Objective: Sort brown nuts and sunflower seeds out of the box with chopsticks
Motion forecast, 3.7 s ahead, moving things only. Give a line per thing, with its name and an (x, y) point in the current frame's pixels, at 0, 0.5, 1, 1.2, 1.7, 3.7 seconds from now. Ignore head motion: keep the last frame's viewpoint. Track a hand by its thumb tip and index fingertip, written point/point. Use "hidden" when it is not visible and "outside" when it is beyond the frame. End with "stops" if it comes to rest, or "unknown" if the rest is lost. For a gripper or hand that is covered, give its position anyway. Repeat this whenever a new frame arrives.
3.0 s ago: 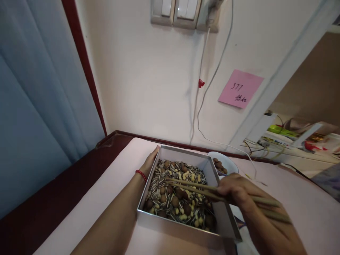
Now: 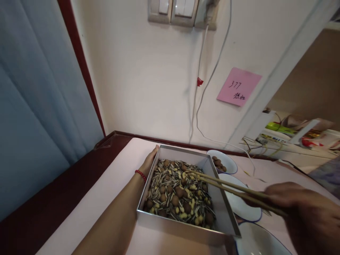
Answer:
pair of wooden chopsticks: hidden hidden hidden (220, 195) (218, 195) (274, 217)
left hand: (159, 144)/(168, 147) (158, 145)/(175, 153) (159, 144)/(168, 146) stops

